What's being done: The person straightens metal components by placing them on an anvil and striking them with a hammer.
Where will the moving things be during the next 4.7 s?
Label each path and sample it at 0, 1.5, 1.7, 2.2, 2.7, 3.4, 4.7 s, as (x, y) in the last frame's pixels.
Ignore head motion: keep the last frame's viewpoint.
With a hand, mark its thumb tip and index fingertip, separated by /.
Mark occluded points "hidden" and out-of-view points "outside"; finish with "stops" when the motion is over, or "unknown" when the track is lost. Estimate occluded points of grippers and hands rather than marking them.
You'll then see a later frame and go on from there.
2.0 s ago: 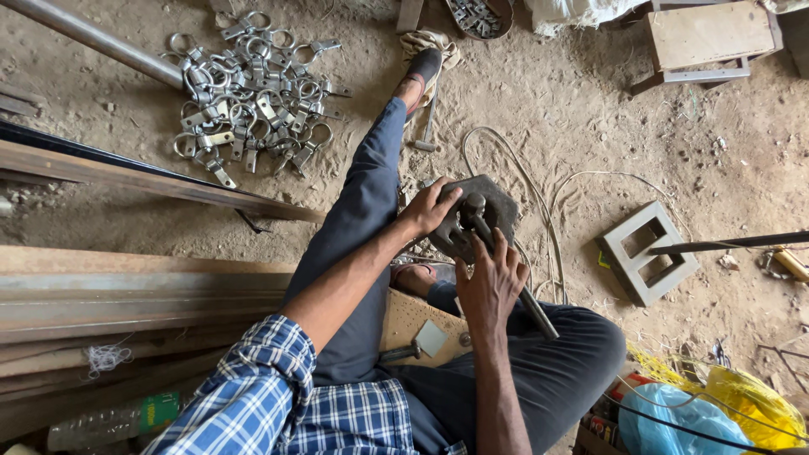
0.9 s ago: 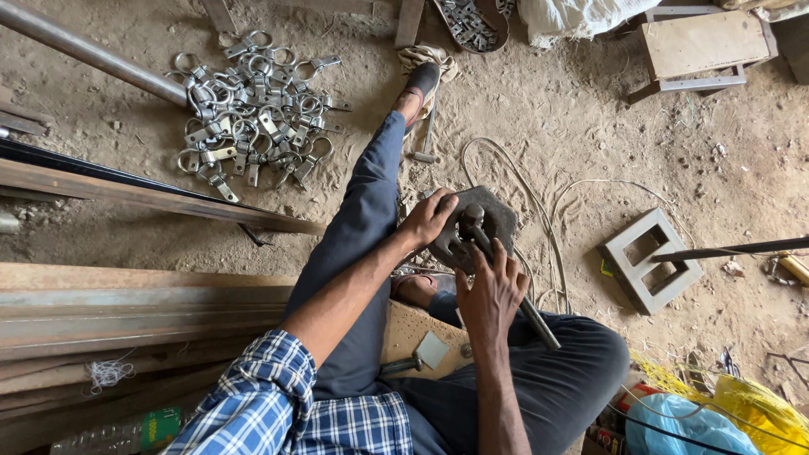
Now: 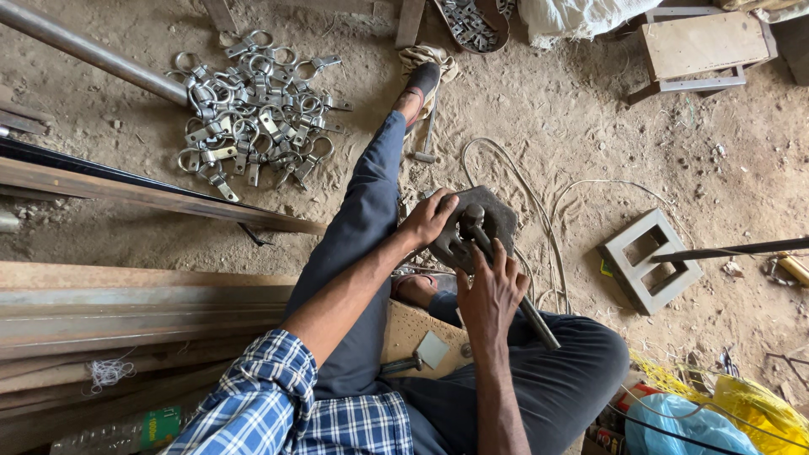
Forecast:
metal-handled hammer: (487, 249) (486, 247) (487, 247) (499, 248) (550, 270) outside hidden
left hand: (456, 198)/(454, 196) (456, 198)/(454, 197) (458, 198)/(455, 197) (455, 190)/(454, 185) (457, 204)/(451, 180) (458, 217)/(462, 184) (421, 189)/(425, 158)
right hand: (461, 273)/(478, 245) (461, 274)/(479, 245) (463, 273)/(480, 242) (503, 287)/(512, 276) (537, 312)/(538, 300) outside outside

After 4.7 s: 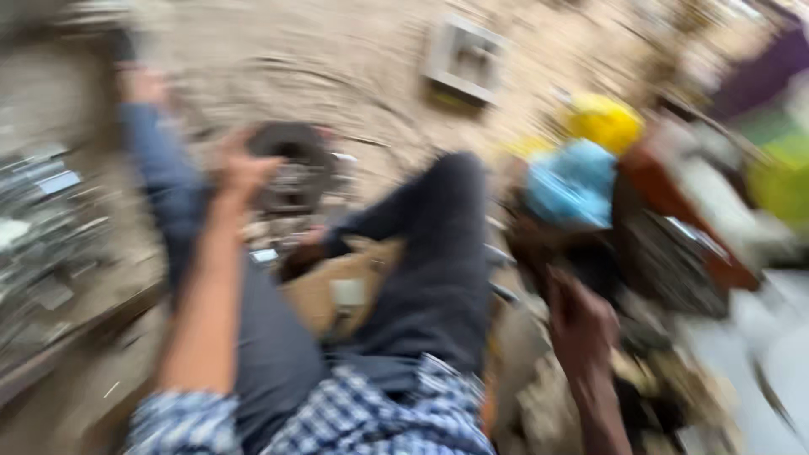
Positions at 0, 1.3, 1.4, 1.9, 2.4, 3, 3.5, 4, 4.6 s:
small metal bracket: hidden (747, 333) (750, 329) (700, 278) (696, 261) (701, 254) (391, 182) (355, 215) (360, 211)
left hand: (279, 162)/(260, 130) (283, 175)/(279, 153) (285, 175)/(280, 153) (278, 179)/(273, 155) (279, 184)/(271, 161) (300, 174)/(278, 144) (356, 206)/(347, 177) (357, 221)/(354, 205) (352, 222)/(350, 204)
right hand: (554, 289)/(556, 278) (731, 318)/(745, 305) (724, 317)/(743, 305) (685, 281)/(706, 265) (693, 257)/(702, 244) (712, 262)/(713, 255) (401, 198)/(401, 184) (368, 211)/(366, 196) (363, 214)/(359, 202)

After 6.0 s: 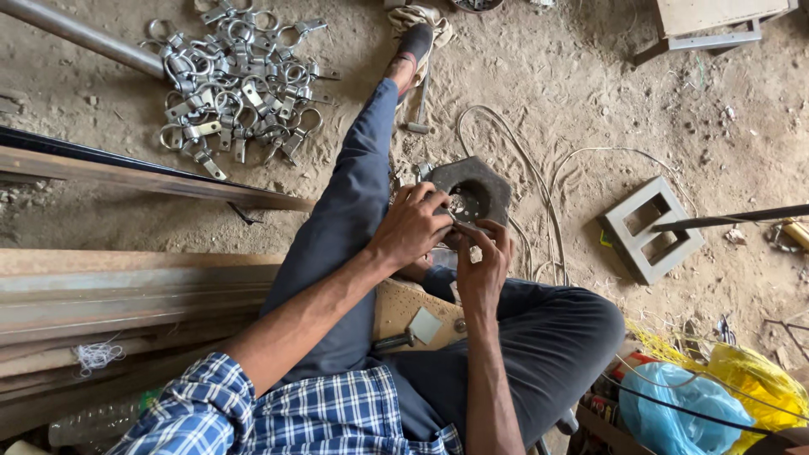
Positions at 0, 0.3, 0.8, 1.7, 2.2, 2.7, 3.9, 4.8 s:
round-headed steel punch: (393, 341) (393, 341) (388, 343) (402, 312) (488, 286) (499, 296) (497, 301) (495, 293)
right hand: (460, 238)/(460, 225) (445, 255)/(446, 244) (397, 356)/(396, 332) (416, 300)/(420, 286) (522, 266)/(506, 259) (517, 266)/(509, 257) (507, 266)/(499, 265) (514, 265)/(507, 261)

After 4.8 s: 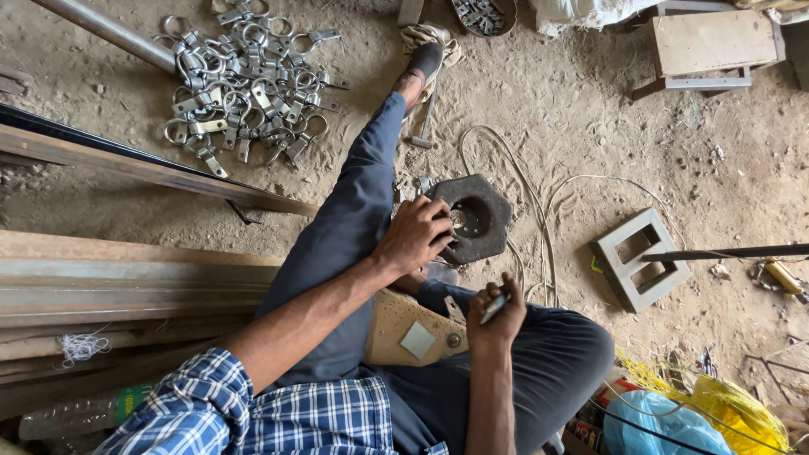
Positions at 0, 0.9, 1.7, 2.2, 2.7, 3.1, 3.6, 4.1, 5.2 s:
metal-handled hammer: hidden hidden hidden outside (539, 443) (547, 433) (546, 434) (543, 434) (539, 437)
round-headed steel punch: (494, 307) (495, 251) (490, 238) (482, 240) (473, 213) (470, 197) (471, 199) (477, 205) (480, 210)
left hand: (451, 241)/(447, 230) (447, 232)/(447, 226) (448, 229)/(447, 222) (470, 250)/(479, 223) (473, 236)/(468, 213) (474, 218)/(468, 204) (474, 221)/(467, 201) (475, 228)/(471, 204) (477, 232)/(475, 209)
right hand: (514, 280)/(507, 276) (496, 244)/(524, 248) (484, 231)/(516, 237) (462, 233)/(492, 232) (578, 352)/(611, 344) (533, 425)/(550, 436) (514, 419)/(539, 435) (514, 417)/(538, 433) (512, 414)/(537, 428)

